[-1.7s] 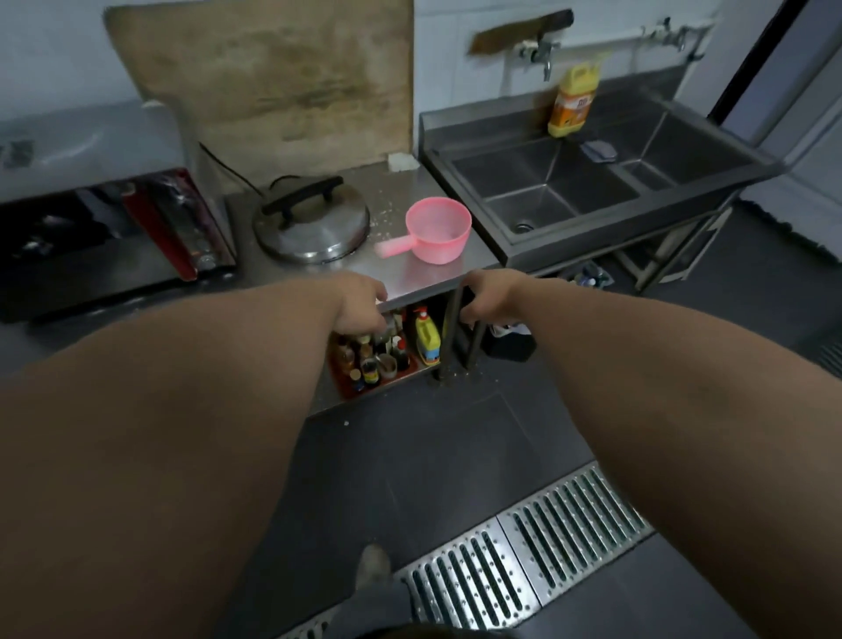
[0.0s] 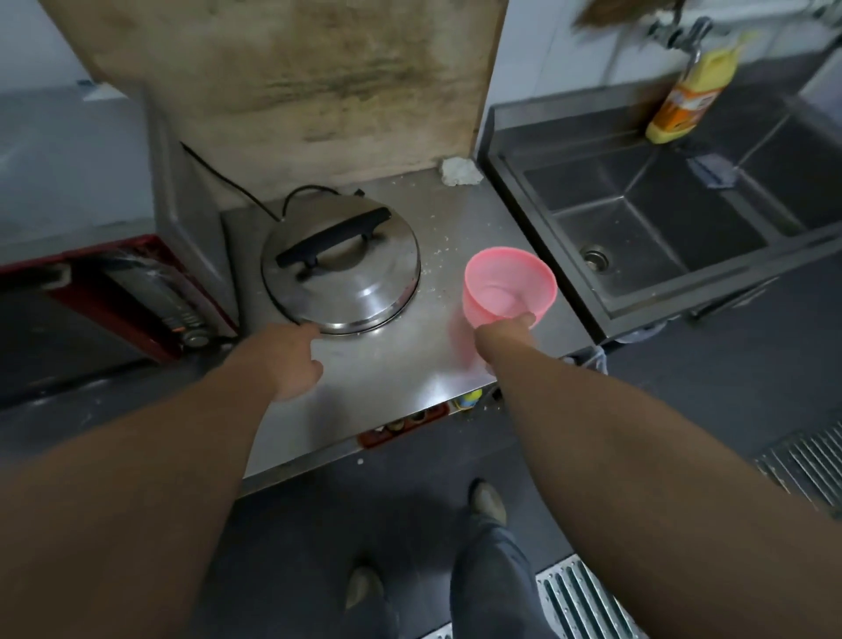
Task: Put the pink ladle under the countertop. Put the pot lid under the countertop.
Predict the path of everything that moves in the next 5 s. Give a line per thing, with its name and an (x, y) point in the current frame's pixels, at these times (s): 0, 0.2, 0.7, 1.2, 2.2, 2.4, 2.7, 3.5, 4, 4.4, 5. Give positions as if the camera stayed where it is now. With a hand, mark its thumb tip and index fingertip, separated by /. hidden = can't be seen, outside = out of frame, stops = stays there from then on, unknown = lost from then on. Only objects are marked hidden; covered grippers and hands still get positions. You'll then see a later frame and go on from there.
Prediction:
pink plastic ladle: (508, 290) (503, 290) (510, 276) (502, 317) (347, 529) (342, 505) (331, 466) (318, 429) (323, 440) stops
left hand: (316, 361)/(312, 329) (297, 383)/(296, 352) (331, 365)/(324, 332) (369, 366)/(367, 331) (230, 589)/(243, 555) (241, 559)/(250, 524) (243, 528)/(248, 498) (263, 497)/(265, 487) (277, 524)/(284, 500) (319, 520)/(329, 487) (329, 306)/(323, 278)
right hand: (481, 330)/(517, 321) (502, 348)/(537, 313) (494, 329)/(503, 319) (504, 368)/(510, 357) (342, 599)/(351, 579) (346, 563)/(354, 541) (338, 512)/(348, 487) (319, 456)/(336, 435) (333, 483)/(346, 453) (357, 510)/(371, 471) (488, 379)/(499, 336)

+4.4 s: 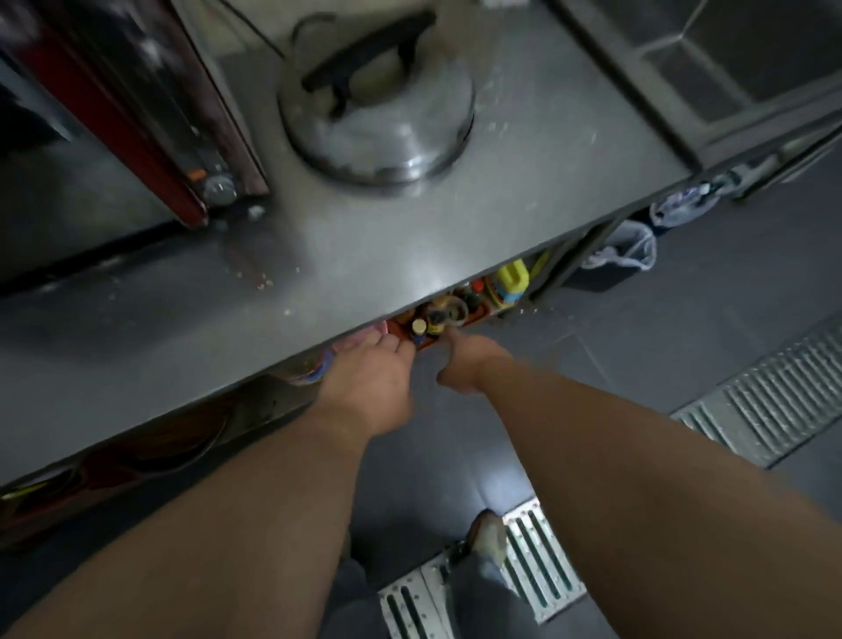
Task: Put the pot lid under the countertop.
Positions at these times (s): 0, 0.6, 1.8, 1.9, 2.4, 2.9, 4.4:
steel pot lid with black handle: (376, 96) (376, 96) (380, 98) (380, 97) (391, 83) (418, 161) (133, 510)
left hand: (406, 379)/(409, 346) (415, 47)/(397, 18) (386, 52)/(394, 16) (389, 49)/(399, 16) (401, 46)/(412, 5) (424, 130)/(429, 67) (113, 506)/(100, 470)
right hand: (438, 377)/(444, 340) (621, 166)/(621, 120) (481, 146)/(492, 124) (486, 148)/(497, 127) (510, 130)/(528, 99) (571, 158)/(586, 113) (274, 461)/(277, 418)

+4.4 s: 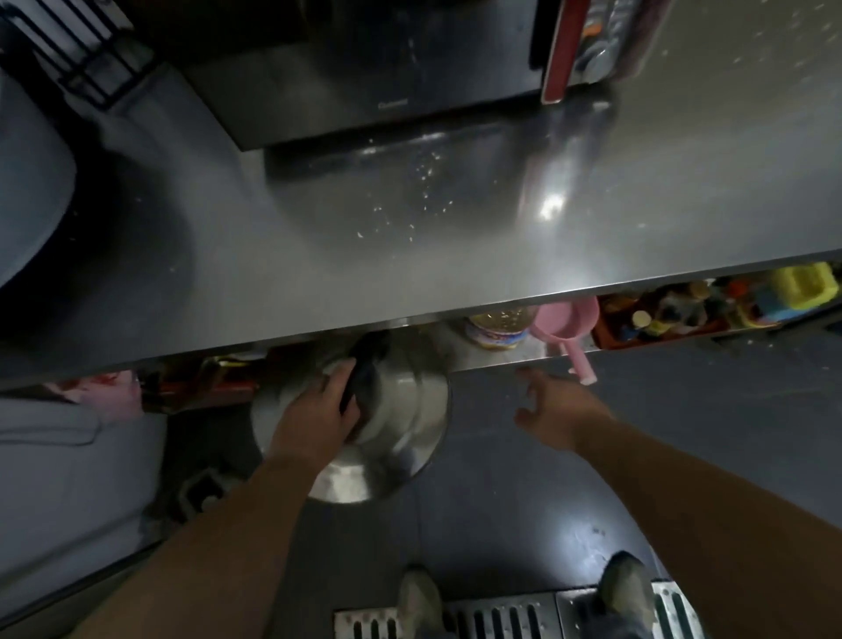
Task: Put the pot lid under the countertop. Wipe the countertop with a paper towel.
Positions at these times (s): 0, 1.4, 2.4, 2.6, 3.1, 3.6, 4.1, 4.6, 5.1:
steel pot lid with black handle: (358, 412) (368, 345) (435, 395) (435, 395) hidden hidden hidden hidden hidden
left hand: (352, 401)/(345, 360) (364, 350)/(361, 320) (656, 271)/(595, 140) (827, 201)/(704, 46) outside outside outside outside outside
right hand: (515, 413)/(517, 368) (445, 359)/(444, 325) outside outside outside outside outside outside outside

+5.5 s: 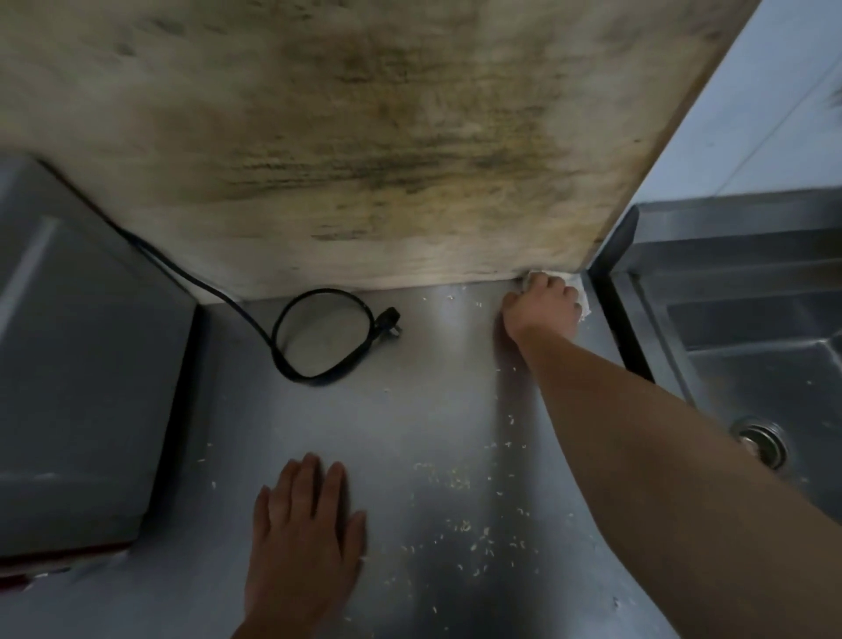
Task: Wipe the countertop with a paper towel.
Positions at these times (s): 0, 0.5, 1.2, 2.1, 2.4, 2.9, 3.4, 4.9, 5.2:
white paper towel: (563, 285) (449, 292) (415, 365) (415, 411) (438, 404) (451, 325) (322, 312) hidden hidden
black power cord with plug: (297, 337) (297, 337) (297, 337) (297, 337) (279, 348) (270, 337) (198, 270) (170, 256) (167, 260)
left hand: (356, 509)/(331, 481) (290, 513)/(266, 468) (271, 526)/(254, 475) (301, 448)/(290, 400) (332, 404)/(319, 369) (287, 397)/(288, 379) (168, 290)/(160, 275) (145, 280)/(143, 281) (136, 281)/(139, 280)
right hand: (517, 294)/(537, 288) (433, 316)/(437, 298) (411, 389)/(409, 360) (417, 427)/(412, 397) (442, 414)/(440, 393) (455, 341)/(457, 328) (323, 326)/(327, 308) (183, 400)/(199, 374) (182, 490)/(181, 450)

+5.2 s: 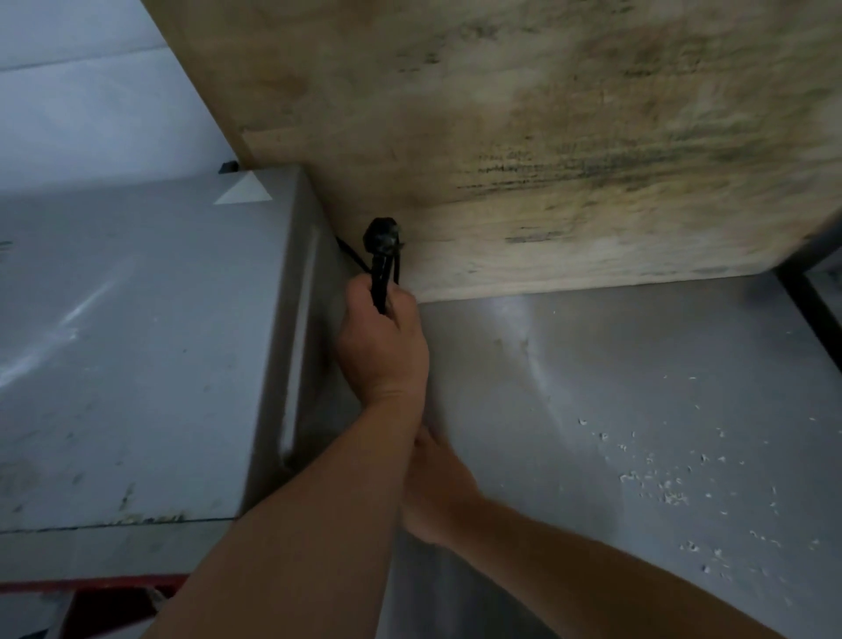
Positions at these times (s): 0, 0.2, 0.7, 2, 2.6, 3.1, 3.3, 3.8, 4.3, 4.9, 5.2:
white paper towel: hidden (418, 561) (425, 395) (548, 467) (538, 515) (681, 306) (681, 323) (621, 535) (676, 384) (802, 369) (786, 361)
black power cord with plug: (382, 265) (379, 250) (384, 265) (405, 398) (400, 406) stops
left hand: (386, 286)/(381, 285) (383, 274)/(378, 274) (388, 288)/(378, 289) (425, 471)/(412, 431) (416, 571)/(392, 539) (420, 573)/(395, 522) (423, 571)/(397, 523) (420, 580)/(394, 523) (422, 581)/(395, 523) (430, 590)/(398, 527) (432, 582)/(400, 518)
right hand: (388, 490)/(380, 451) (434, 562)/(416, 545) (440, 402)/(428, 389) (572, 470)/(544, 446) (558, 543)/(540, 513) (701, 308)/(685, 302) (696, 329)/(690, 321) (652, 564)/(634, 532) (700, 402)/(693, 386) (806, 377)/(803, 366) (821, 359)/(811, 358)

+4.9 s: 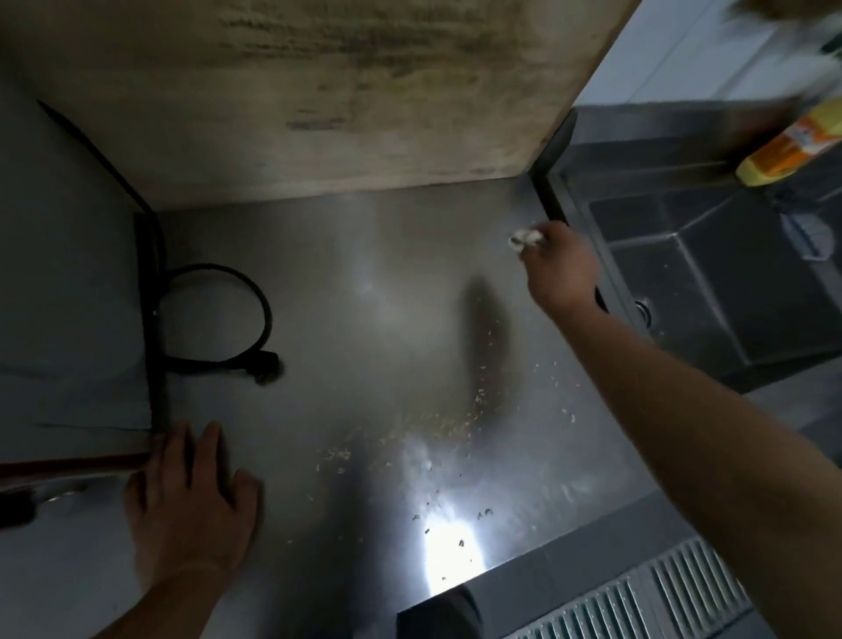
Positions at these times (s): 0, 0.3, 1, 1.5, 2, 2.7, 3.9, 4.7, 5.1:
white paper towel: (526, 240) (530, 243) (543, 315) (474, 397) (580, 313) (511, 366) (497, 411) (414, 365) (497, 389)
right hand: (527, 245)/(527, 238) (548, 238)/(545, 239) (550, 326)/(548, 311) (482, 422)/(488, 398) (589, 326)/(593, 314) (517, 385)/(517, 365) (504, 426)/(512, 412) (421, 378)/(426, 362) (506, 408)/(505, 391)

